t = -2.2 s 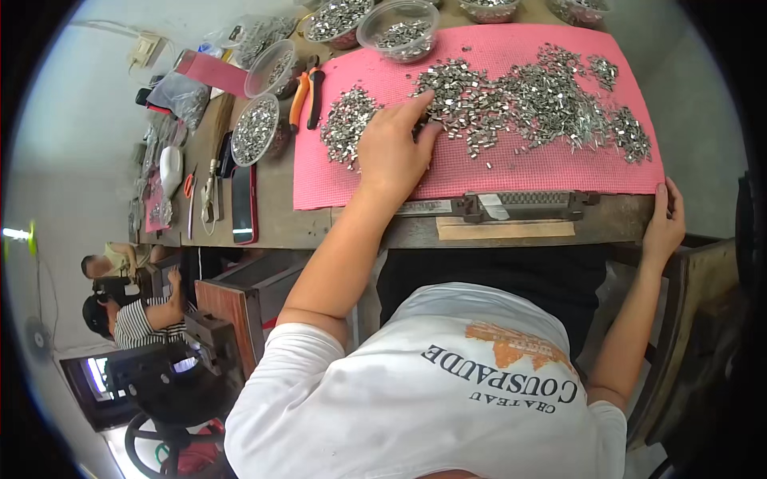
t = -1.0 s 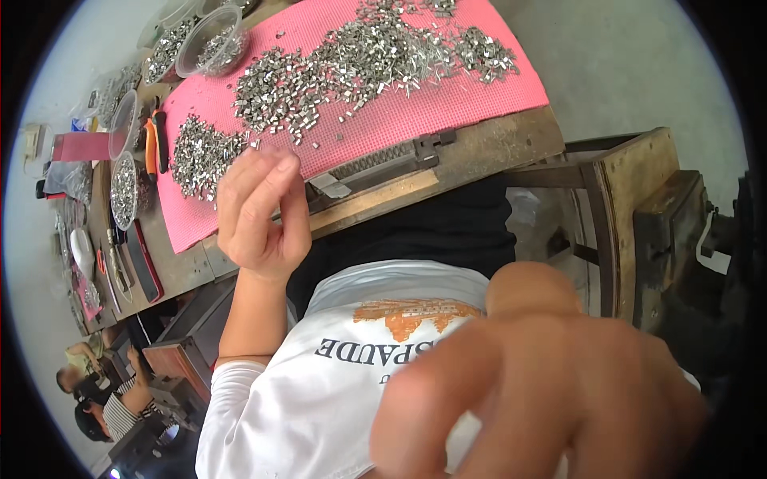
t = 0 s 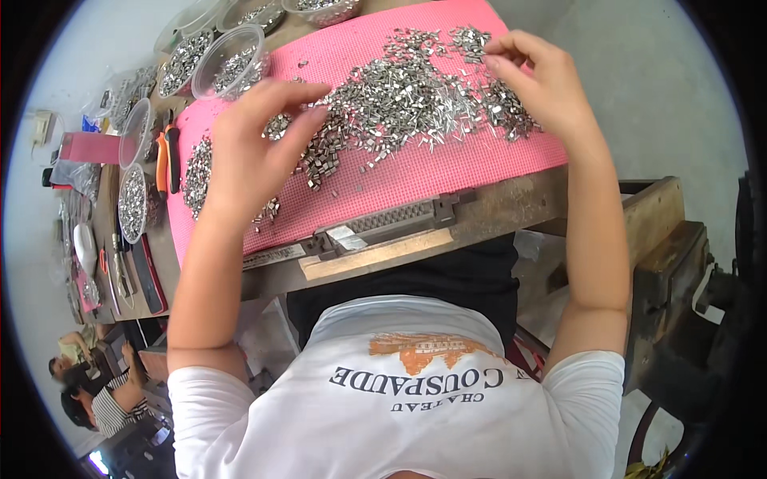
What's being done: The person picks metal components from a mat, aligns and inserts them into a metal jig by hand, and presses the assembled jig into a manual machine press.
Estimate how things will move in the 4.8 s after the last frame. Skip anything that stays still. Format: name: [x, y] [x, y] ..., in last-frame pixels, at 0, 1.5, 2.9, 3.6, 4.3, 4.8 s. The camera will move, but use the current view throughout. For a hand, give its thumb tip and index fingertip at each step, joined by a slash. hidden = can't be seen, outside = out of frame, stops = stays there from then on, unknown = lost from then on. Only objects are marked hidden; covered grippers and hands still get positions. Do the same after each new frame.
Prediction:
left hand: [317, 115]/[320, 89] [371, 184]/[377, 174] [401, 229]/[404, 219] [398, 226]/[403, 206] [365, 64]/[342, 65] [361, 59]/[346, 50]
right hand: [492, 59]/[488, 50] [478, 172]/[476, 162] [432, 220]/[428, 213] [438, 222]/[432, 214] [390, 26]/[392, 24] [360, 13]/outside

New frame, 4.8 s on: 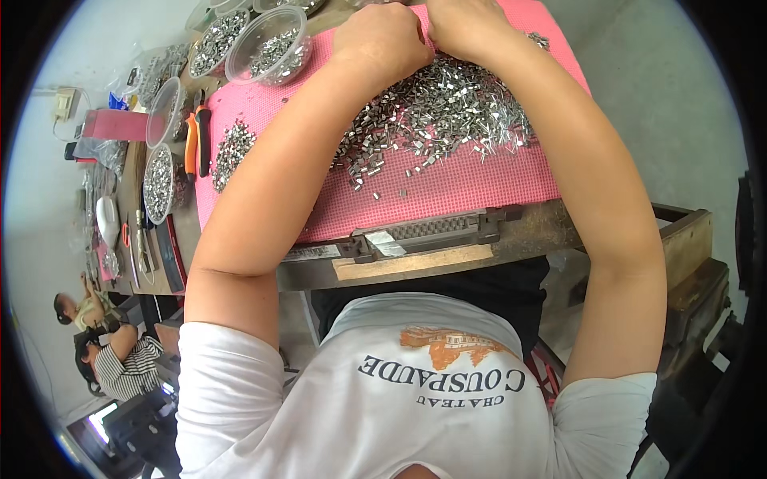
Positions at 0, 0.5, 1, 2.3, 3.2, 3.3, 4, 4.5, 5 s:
small silver metal component: hidden hidden hidden hidden hidden hidden [250, 251] [244, 246] [227, 248]
left hand: [415, 55]/[400, 43] [413, 155]/[421, 144] [418, 203]/[422, 188] [423, 241]/[424, 230] [302, 288]/[294, 282] [296, 290]/[281, 282] [250, 259]/[243, 256] [245, 261]/[241, 258] [231, 262]/[224, 259]
right hand: [418, 7]/outside [497, 121]/[498, 117] [497, 216]/[498, 215] [460, 233]/[457, 228] [452, 267]/[439, 245] [452, 269]/[440, 243] [432, 271]/[424, 238] unknown

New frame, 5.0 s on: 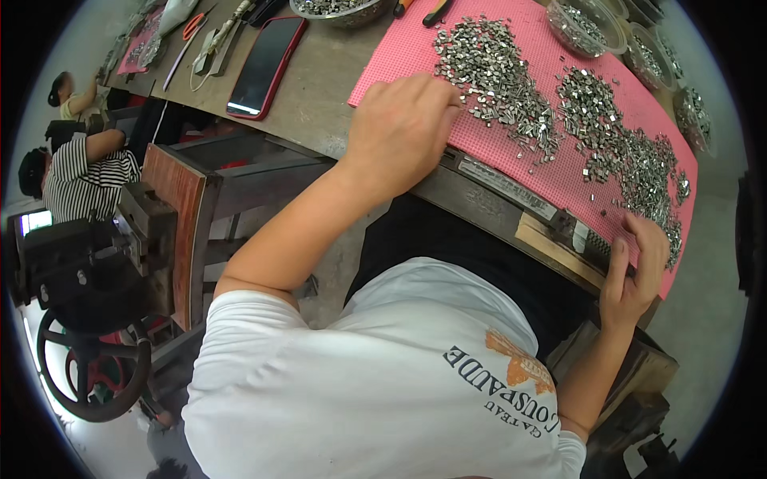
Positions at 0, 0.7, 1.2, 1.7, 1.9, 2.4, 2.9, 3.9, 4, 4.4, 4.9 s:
left hand: [453, 117]/[450, 106] [418, 118]/[410, 112] [418, 118]/[414, 112] [410, 133]/[399, 121] [421, 140]/[408, 126] [431, 145]/[419, 139] [351, 126]/[351, 118] [658, 251]/[662, 232] [655, 253]/[659, 234] [647, 260]/[652, 244] [643, 275]/[646, 260]
right hand: [619, 235]/[628, 217] [456, 105]/[461, 101] [458, 89]/[451, 81] [449, 96]/[445, 89] [459, 98]/[461, 91] [569, 162]/[567, 156] [603, 245]/[603, 227] [661, 334]/[663, 332] [660, 334]/[662, 332] [658, 332]/[659, 333] [651, 335]/[653, 331]

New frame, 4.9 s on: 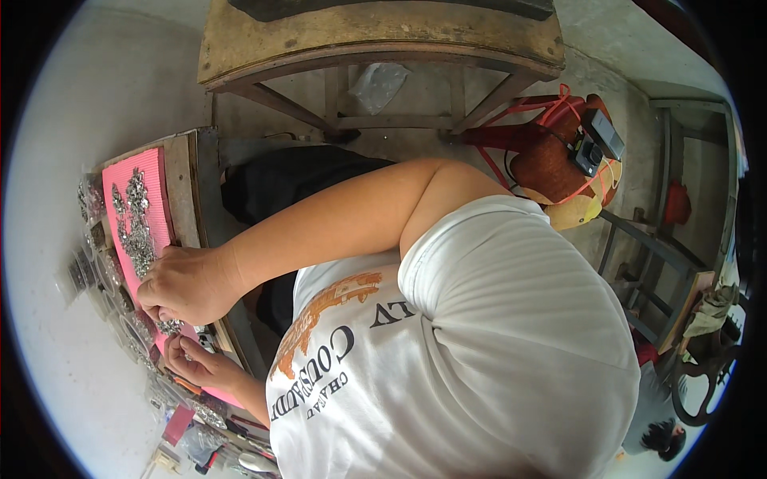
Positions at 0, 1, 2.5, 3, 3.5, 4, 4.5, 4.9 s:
small silver metal component: hidden hidden hidden [225, 388] [218, 374] [204, 369] [202, 335] hidden
small silver metal component: hidden [212, 339] [226, 366] [219, 368] [217, 356] [201, 348] [195, 325] [197, 325]
left hand: [178, 340]/[174, 334] [220, 361]/[218, 352] [233, 392]/[229, 381] [225, 393]/[223, 384] [219, 379]/[219, 371] [207, 375]/[204, 367] [210, 338]/[203, 341] [211, 334]/[201, 336]
right hand: [169, 317]/[166, 313] [215, 335]/[208, 338] [225, 363]/[222, 367] [219, 368]/[215, 366] [216, 353]/[210, 356] [201, 345]/[193, 348] [198, 322]/[190, 326] [205, 323]/[195, 328]

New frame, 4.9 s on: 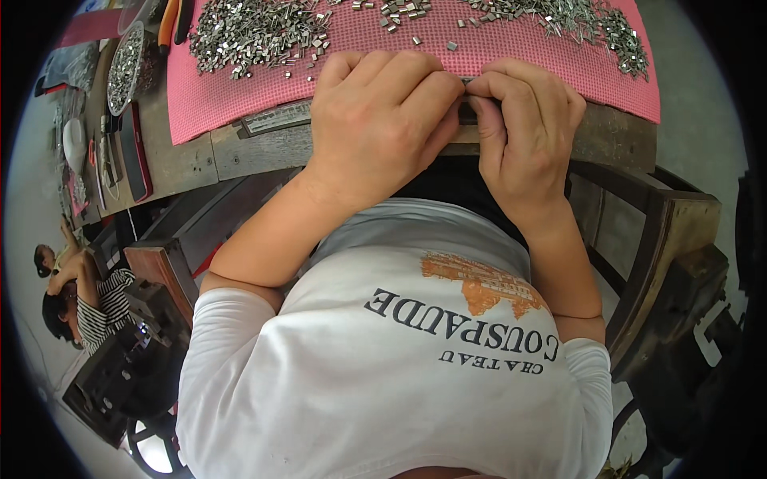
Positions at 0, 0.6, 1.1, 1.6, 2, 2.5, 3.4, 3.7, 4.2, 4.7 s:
small silver metal component: [484, 92] [472, 89] [468, 87] hidden hidden hidden hidden hidden hidden hidden
left hand: [436, 100]/[448, 86] [416, 87]/[418, 77] [437, 96]/[437, 87] [432, 96]/[435, 70] [432, 96]/[437, 71] [420, 97]/[433, 70] [397, 86]/[420, 59] [380, 93]/[401, 61] [270, 88]/[227, 51] [189, 102]/[177, 87]
right hand: [470, 99]/[476, 85] [486, 100]/[486, 87] [481, 97]/[484, 84] [481, 103]/[482, 82] [478, 103]/[480, 85] [482, 98]/[479, 78] [485, 96]/[471, 82] [509, 79]/[502, 70] [472, 90]/[471, 77] [470, 98]/[468, 82]

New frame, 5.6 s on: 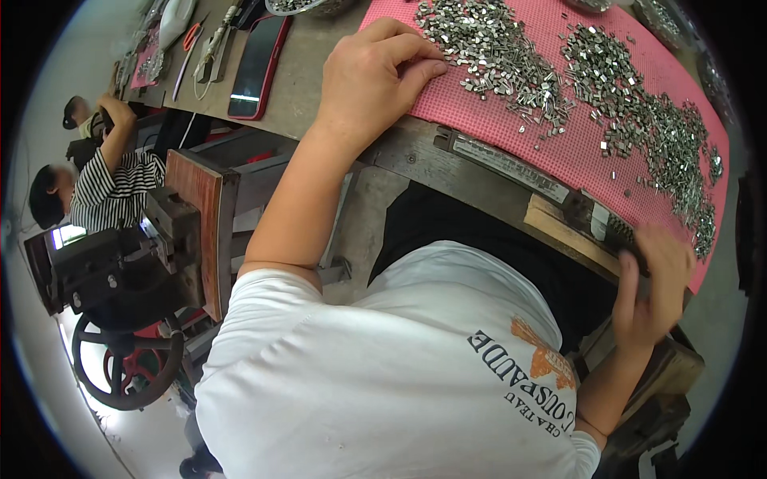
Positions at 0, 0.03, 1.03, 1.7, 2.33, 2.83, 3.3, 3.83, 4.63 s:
small bunch of silver metal components: hidden hidden hidden hidden hidden [528, 62] [560, 84] [534, 103] [633, 216]
left hand: [440, 66]/[434, 54] [435, 67]/[430, 54] [407, 72]/[403, 67] [348, 87]/[338, 55] [395, 115]/[384, 91] [407, 98]/[403, 71] [414, 90]/[410, 75] [510, 121]/[521, 126] [473, 110]/[471, 101]
right hand: [630, 256]/[641, 240] [628, 273]/[645, 254] [448, 88]/[444, 78] [386, 47]/[391, 43] [448, 67]/[451, 62] [532, 57]/[509, 53] [579, 91]/[557, 76] [541, 101]/[519, 89] [637, 219]/[639, 214]

